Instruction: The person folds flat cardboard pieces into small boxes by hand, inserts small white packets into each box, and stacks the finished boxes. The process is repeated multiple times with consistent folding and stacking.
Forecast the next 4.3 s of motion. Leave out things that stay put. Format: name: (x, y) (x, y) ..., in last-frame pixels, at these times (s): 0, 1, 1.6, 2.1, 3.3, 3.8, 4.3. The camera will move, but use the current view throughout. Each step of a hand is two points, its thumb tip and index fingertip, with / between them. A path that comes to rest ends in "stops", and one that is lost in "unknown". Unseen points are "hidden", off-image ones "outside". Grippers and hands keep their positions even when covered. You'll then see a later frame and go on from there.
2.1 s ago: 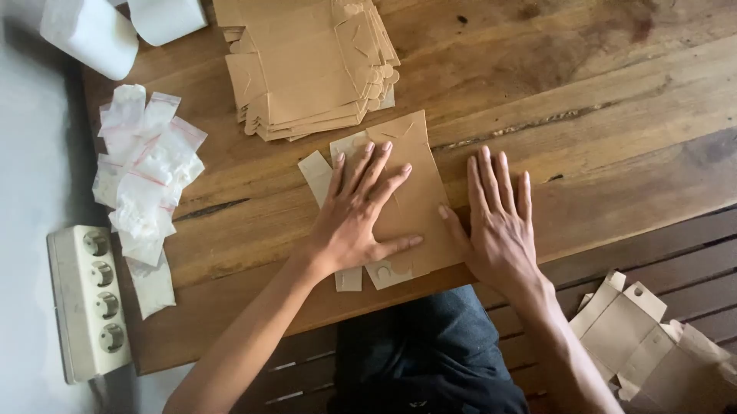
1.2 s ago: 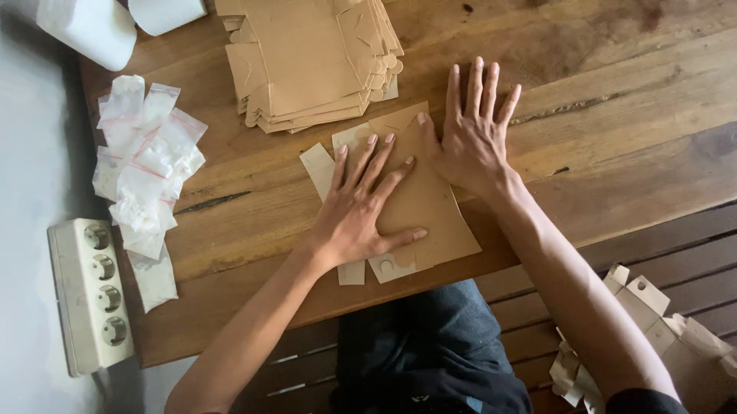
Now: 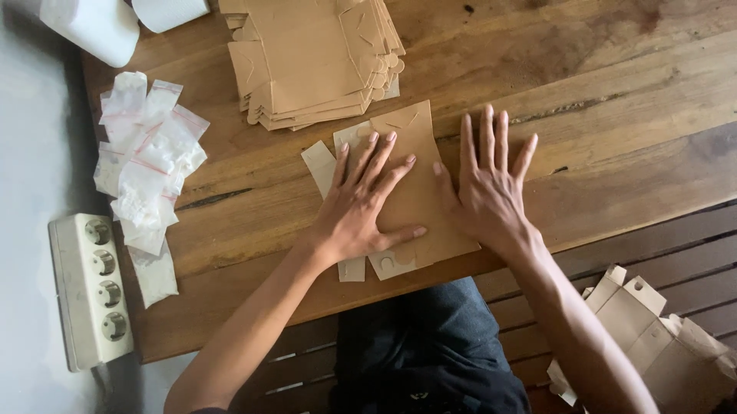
brown cardboard box blank: (403, 193) (403, 193) (399, 193) (401, 190) (438, 179) (406, 189) (422, 186)
left hand: (424, 232)/(413, 157) (424, 239)/(411, 160) (392, 219)/(339, 181) (389, 207)/(368, 183) (360, 240)/(322, 195) (337, 248)/(298, 196) (321, 263)/(343, 178)
right hand: (436, 163)/(469, 112) (439, 202)/(465, 152) (434, 155)/(444, 114) (442, 232)/(440, 193) (473, 214)/(464, 177) (390, 232)/(398, 176) (448, 210)/(432, 167)

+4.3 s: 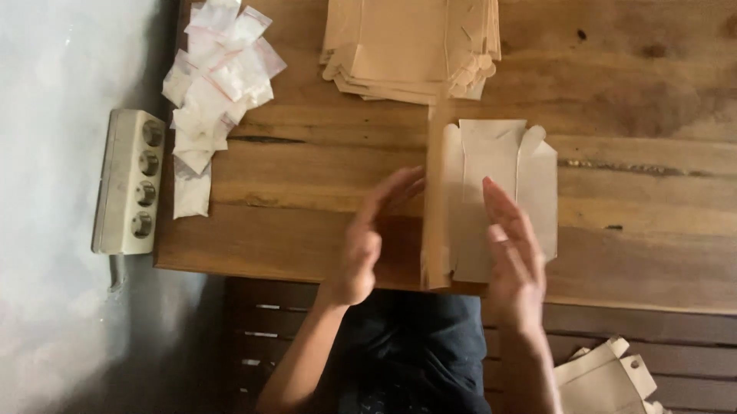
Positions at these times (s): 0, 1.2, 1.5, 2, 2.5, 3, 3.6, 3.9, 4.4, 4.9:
left hand: (369, 242)/(410, 167) (441, 154)/(411, 103) (439, 172)/(411, 121) (436, 222)/(400, 168) (430, 153)/(405, 101) (427, 197)/(417, 140) (428, 204)/(403, 146) (430, 162)/(414, 105) (430, 174)/(417, 117) (426, 231)/(401, 168)
right hand: (497, 232)/(494, 185) (464, 235)/(475, 191) (464, 237)/(476, 191) (462, 238)/(475, 192) stops

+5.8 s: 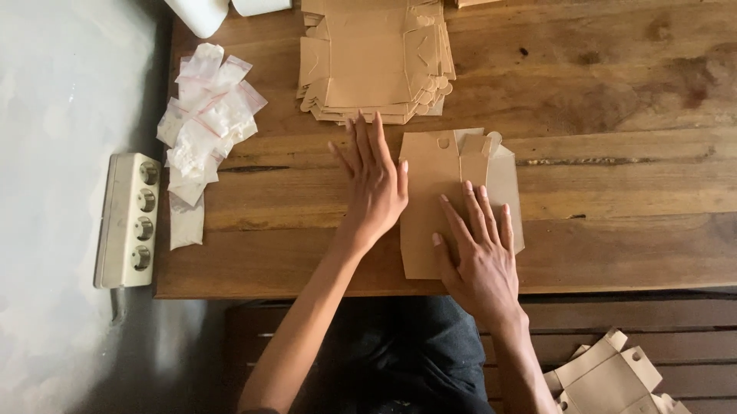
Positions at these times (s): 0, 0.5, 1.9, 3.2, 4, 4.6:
brown cardboard box blank: (459, 202) (460, 204) (428, 204) (408, 202) (399, 160) outside
left hand: (403, 165)/(376, 115) (408, 239)/(370, 188) (356, 202)/(352, 120) (453, 286)/(463, 218) (412, 203)/(419, 199) (321, 65)/(330, 53)
right hand: (434, 239)/(440, 200) (435, 240)/(439, 201) (508, 231)/(516, 199) (521, 239)/(491, 212) (467, 205)/(476, 195) (434, 62)/(446, 54)

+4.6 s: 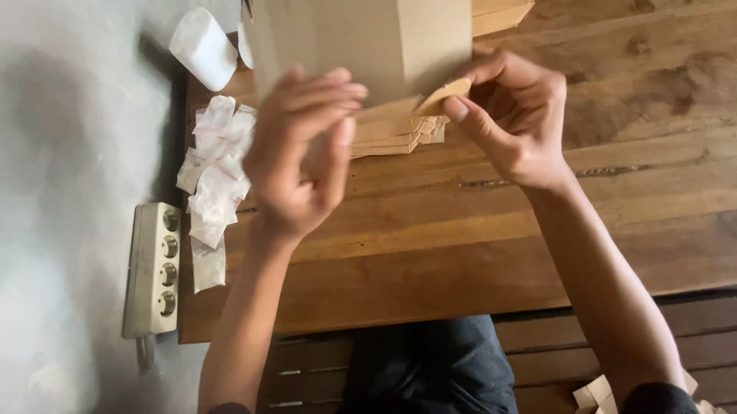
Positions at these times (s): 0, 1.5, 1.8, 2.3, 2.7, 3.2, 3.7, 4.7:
brown cardboard box blank: (366, 52) (368, 135) stops
left hand: (345, 116)/(353, 105) (402, 161)/(406, 162) (404, 159)/(409, 164) (413, 164)/(417, 161) (414, 164)/(418, 163) (415, 169)/(419, 167) (416, 169)/(418, 167) (416, 171)/(413, 166)
right hand: (444, 103)/(453, 95) (431, 163)/(433, 156) (432, 164)/(430, 157) (428, 170)/(427, 162) (427, 171)/(427, 164) (440, 174)/(438, 170) (435, 177)/(436, 172) (432, 177)/(441, 174)

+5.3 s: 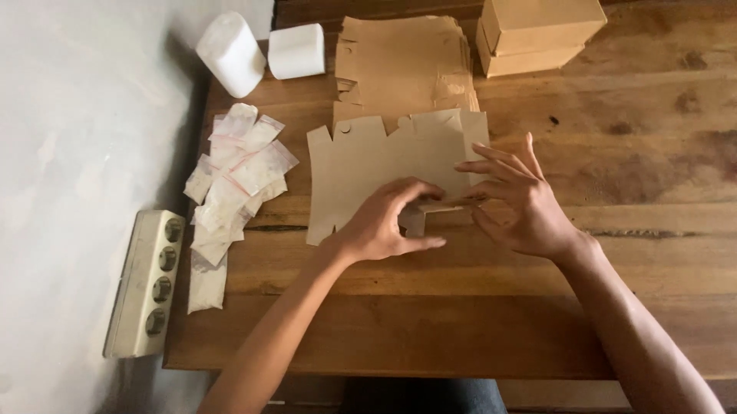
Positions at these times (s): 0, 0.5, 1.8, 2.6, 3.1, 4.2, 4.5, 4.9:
brown cardboard box blank: (398, 168) (400, 168) (410, 169) stops
left hand: (444, 243)/(443, 198) (417, 217)/(413, 217) (423, 223)/(422, 207) (423, 226)/(411, 216) (434, 229)/(413, 225) stops
right hand: (470, 212)/(467, 205) (447, 216)/(446, 212) (445, 209)/(447, 219) (440, 213)/(439, 218) (440, 222)/(437, 220) (439, 228)/(445, 219) (440, 229)/(446, 219) (447, 232)/(444, 216)

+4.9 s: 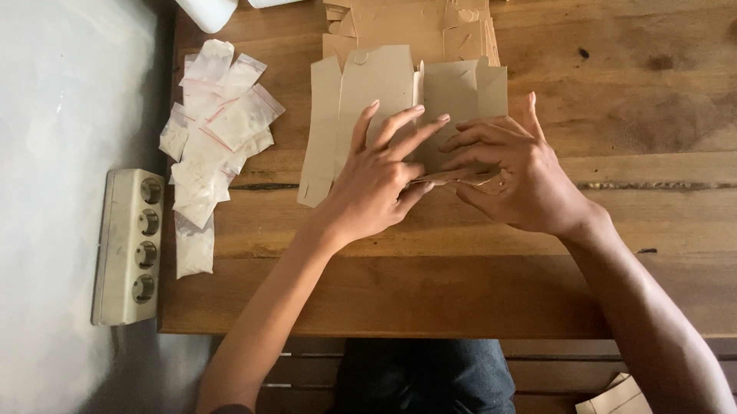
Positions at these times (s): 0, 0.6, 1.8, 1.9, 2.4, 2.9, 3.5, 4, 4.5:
brown cardboard box blank: (412, 120) (411, 118) (443, 92) (447, 88) (467, 89) (489, 112) (496, 108) (501, 101) (491, 105)
left hand: (433, 184)/(416, 187) (434, 173)/(407, 183) (372, 110)/(364, 94) (379, 116)/(368, 102) (382, 107)/(380, 90) (419, 167)/(444, 131) (422, 175)/(419, 180) (429, 164)/(427, 165) (446, 163)/(437, 145)
right hand: (452, 189)/(449, 170) (532, 101)/(522, 72) (523, 111)/(518, 107) (524, 106)/(524, 100) (527, 119)/(552, 119) (480, 182)/(479, 175) (472, 158)/(487, 162) (496, 133)/(497, 142) (477, 151)/(477, 157)

